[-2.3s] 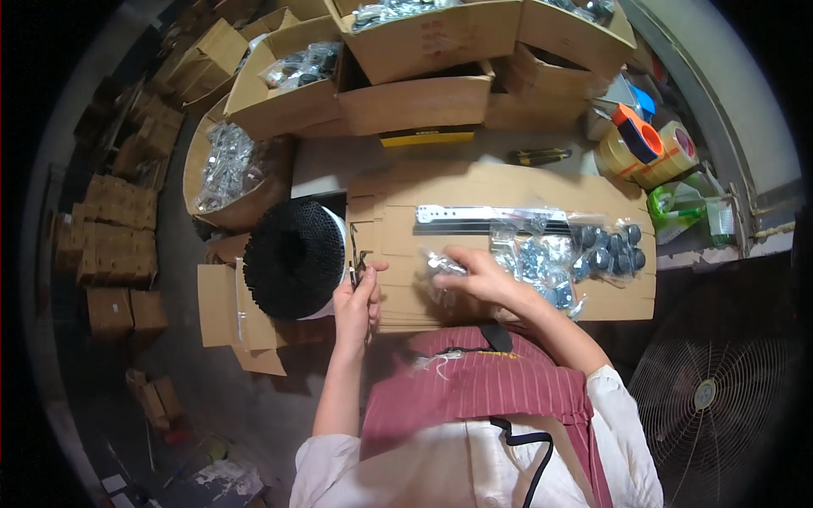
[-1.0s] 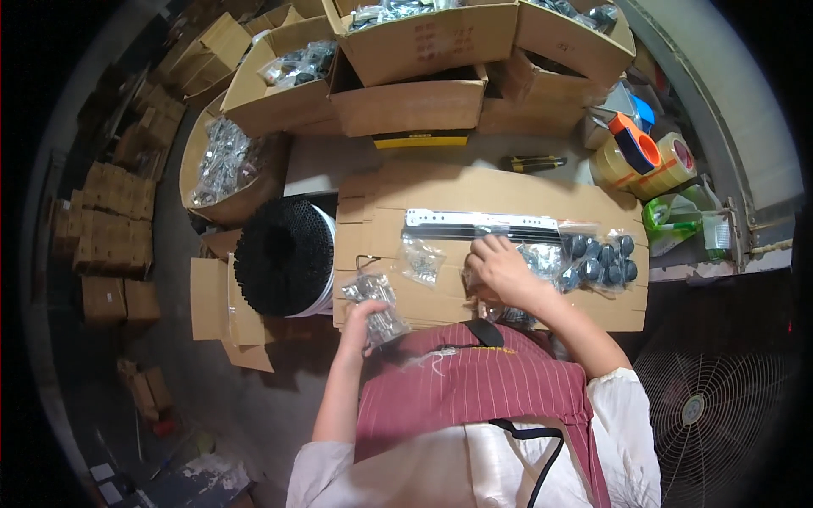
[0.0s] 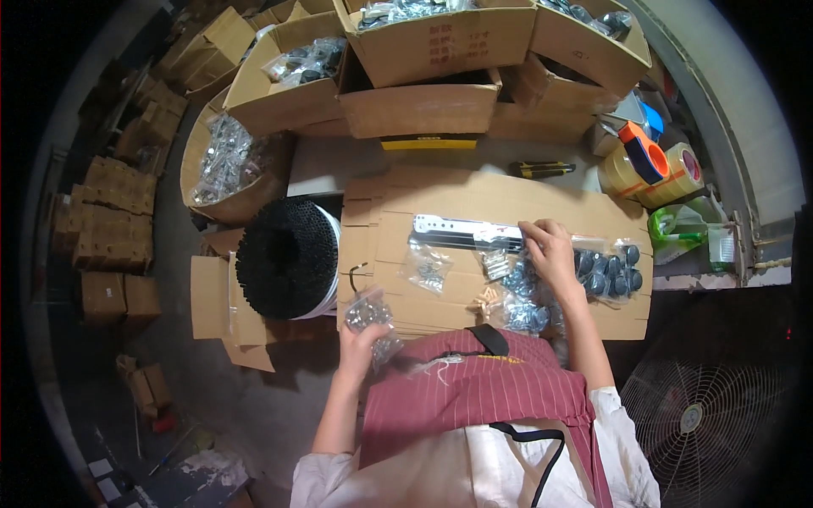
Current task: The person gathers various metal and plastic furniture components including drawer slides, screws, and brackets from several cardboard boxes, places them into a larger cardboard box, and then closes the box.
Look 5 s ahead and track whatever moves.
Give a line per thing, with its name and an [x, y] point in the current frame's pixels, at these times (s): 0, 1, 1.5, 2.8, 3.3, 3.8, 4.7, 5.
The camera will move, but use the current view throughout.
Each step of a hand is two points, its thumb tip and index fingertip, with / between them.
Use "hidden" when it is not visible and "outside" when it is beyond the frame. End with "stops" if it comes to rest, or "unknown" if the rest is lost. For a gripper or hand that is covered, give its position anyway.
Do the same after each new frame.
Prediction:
clear bag of metal bolts: [372, 324] [405, 308] [378, 304] [392, 301] stops
bunch of black bent metal hooks: [356, 277] [395, 281] [357, 260] [380, 259] stops
bag of wooden dowels: [489, 302] [484, 314] [470, 252] [463, 250] stops
bag of zinc fasteners: [521, 314] [521, 314] [521, 314] [519, 277] [513, 275] [500, 272] stops
bag of metal plates: hidden hidden hidden [540, 319] [540, 319] [546, 316] [542, 276] [509, 257]
left hand: [382, 327]/[377, 293] [421, 316]/[424, 284] [386, 304]/[374, 269] [399, 307]/[400, 281] [400, 300]/[404, 291] [398, 305]/[399, 279] stops
right hand: [530, 239]/[525, 225] [503, 314]/[483, 299] [505, 243]/[515, 219] [522, 261]/[524, 249] [503, 270]/[515, 278] [544, 327]/[565, 289] [551, 290]/[543, 256] [558, 280]/[558, 257]

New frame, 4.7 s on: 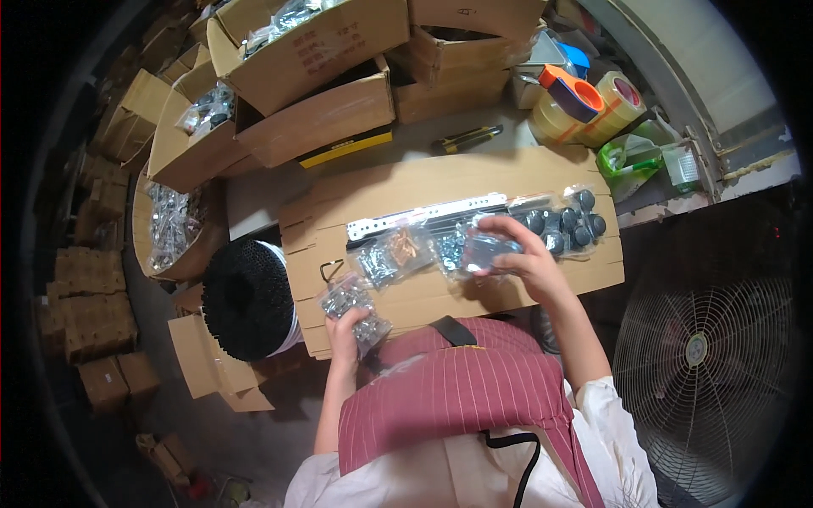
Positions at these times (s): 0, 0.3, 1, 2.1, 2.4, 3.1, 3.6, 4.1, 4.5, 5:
bag of metal plates: [489, 250] [453, 239] [453, 239] [469, 240] [466, 232] [448, 245] stops
right hand: [500, 263]/[482, 230] [508, 249]/[502, 225] [494, 258]/[494, 245] [488, 245]/[478, 242] [478, 223]/[478, 236] [488, 277]/[499, 264] [503, 245]/[503, 234] [492, 235]/[483, 217] [499, 244]/[486, 227] [500, 243]/[492, 234]

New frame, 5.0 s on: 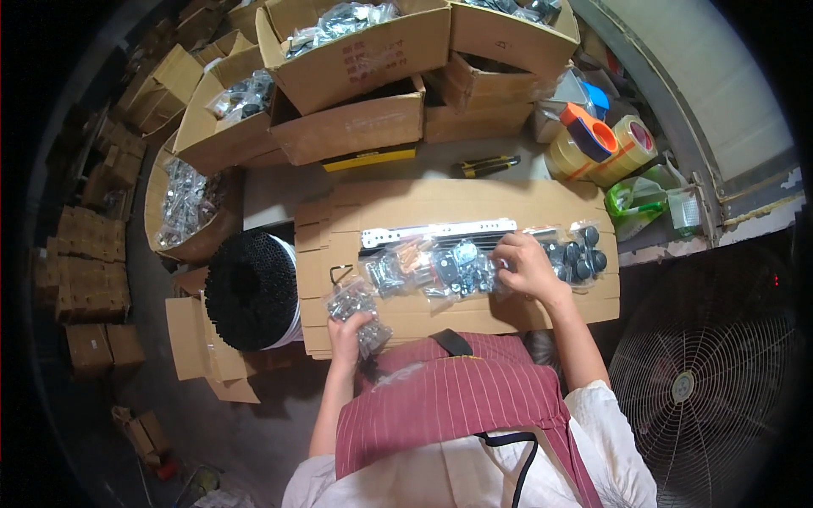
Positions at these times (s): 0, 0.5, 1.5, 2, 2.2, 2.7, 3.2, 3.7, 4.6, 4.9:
bag of black caster wheels: [554, 257] [554, 257] [554, 257] [554, 257] [547, 265] [540, 256] stops
right hand: [506, 268]/[499, 259] [483, 243]/[475, 224] [575, 241]/[577, 236] [549, 274]/[575, 240] [528, 297]/[557, 252] [525, 280]/[555, 238] [583, 246]/[595, 232] [541, 246]/[551, 218] [539, 244]/[540, 229] [544, 228]/[541, 228]

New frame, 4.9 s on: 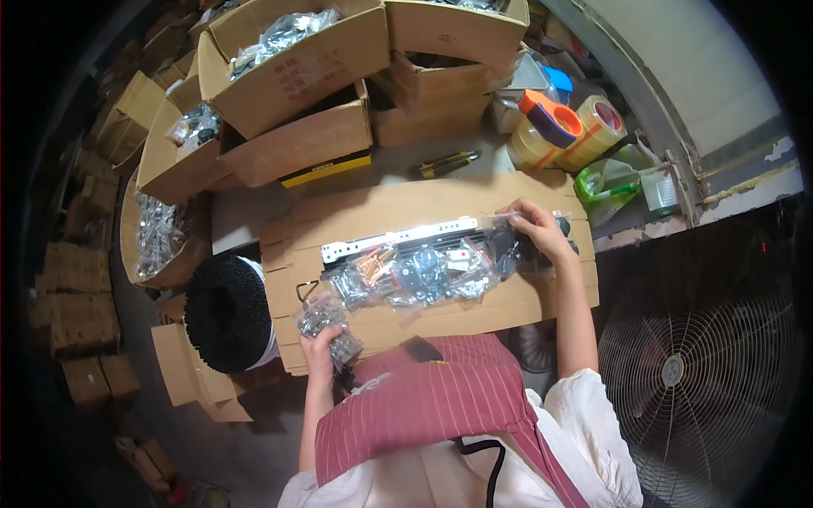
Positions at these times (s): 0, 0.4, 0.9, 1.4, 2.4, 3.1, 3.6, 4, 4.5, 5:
left hand: [334, 329]/[329, 308] [336, 330]/[329, 303] [337, 329]/[330, 307] [343, 335]/[330, 302] [337, 330]/[328, 303] [339, 328]/[331, 307] [336, 325]/[327, 301] [331, 326]/[330, 314] [331, 326]/[331, 313] [350, 320]/[343, 295]
right hand: [510, 222]/[508, 222] [503, 218]/[503, 219] [506, 216]/[501, 199] [486, 229]/[493, 204] [509, 253]/[511, 238] [494, 251]/[493, 231] [512, 216]/[506, 196] [541, 247]/[555, 221] [491, 251]/[499, 215] [402, 312]/[391, 291]

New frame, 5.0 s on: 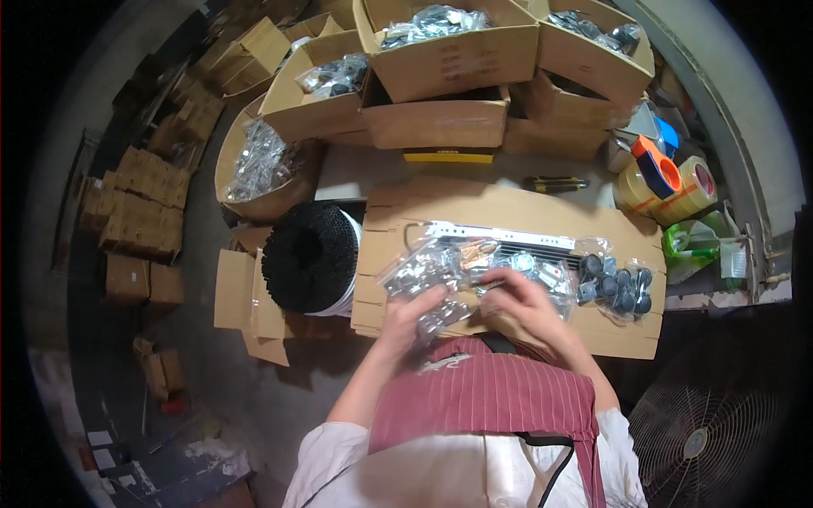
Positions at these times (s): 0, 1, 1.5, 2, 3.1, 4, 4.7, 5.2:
clear bag of metal bolts: [426, 282] [547, 276] [560, 273] stops
bunch of black bent metal hooks: [412, 241] [415, 250] [460, 276] [480, 279] [561, 279] [545, 311] [576, 286] [539, 226]
left hand: [441, 292]/[440, 269] [428, 253]/[449, 247] [463, 264]/[487, 256] [498, 294]/[505, 286] [548, 257]/[567, 260] [503, 250]/[518, 249] [572, 307]/[561, 309] [547, 242]/[539, 265]
right hand: [489, 300]/[482, 280] [544, 288]/[543, 256] [457, 302]/[450, 295] [499, 274]/[481, 281] [571, 284]/[548, 286] [569, 316]/[553, 307] [578, 303]/[566, 281] [611, 304]/[597, 272]

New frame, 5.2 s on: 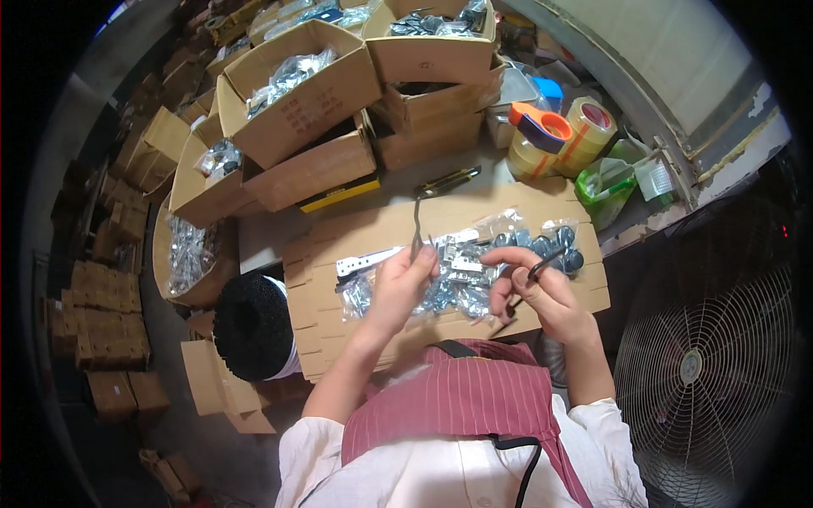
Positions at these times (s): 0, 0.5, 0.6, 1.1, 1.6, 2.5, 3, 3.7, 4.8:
bunch of black bent metal hooks: [418, 235] [451, 262] [452, 265] [428, 256] [417, 253] [379, 245] [382, 235] [422, 249] [496, 237]
black bent metal hook: [531, 277] [498, 292] [492, 294] [465, 306] [585, 238] [566, 239] [563, 242] [563, 242] hidden
left hand: [430, 246]/[432, 270] [458, 282]/[461, 302] [460, 282]/[456, 300] [442, 276]/[449, 297] [430, 267]/[455, 281] [389, 257]/[411, 260] [392, 232]/[416, 226] [436, 257]/[435, 229] [452, 294]/[448, 271]
right hand: [511, 281]/[485, 257] [472, 296]/[456, 255] [471, 295]/[458, 254] [469, 309]/[458, 292] [575, 252]/[561, 252] [527, 258]/[527, 246] [428, 344]/[415, 322] [447, 266]/[439, 250] [542, 256]/[535, 242]

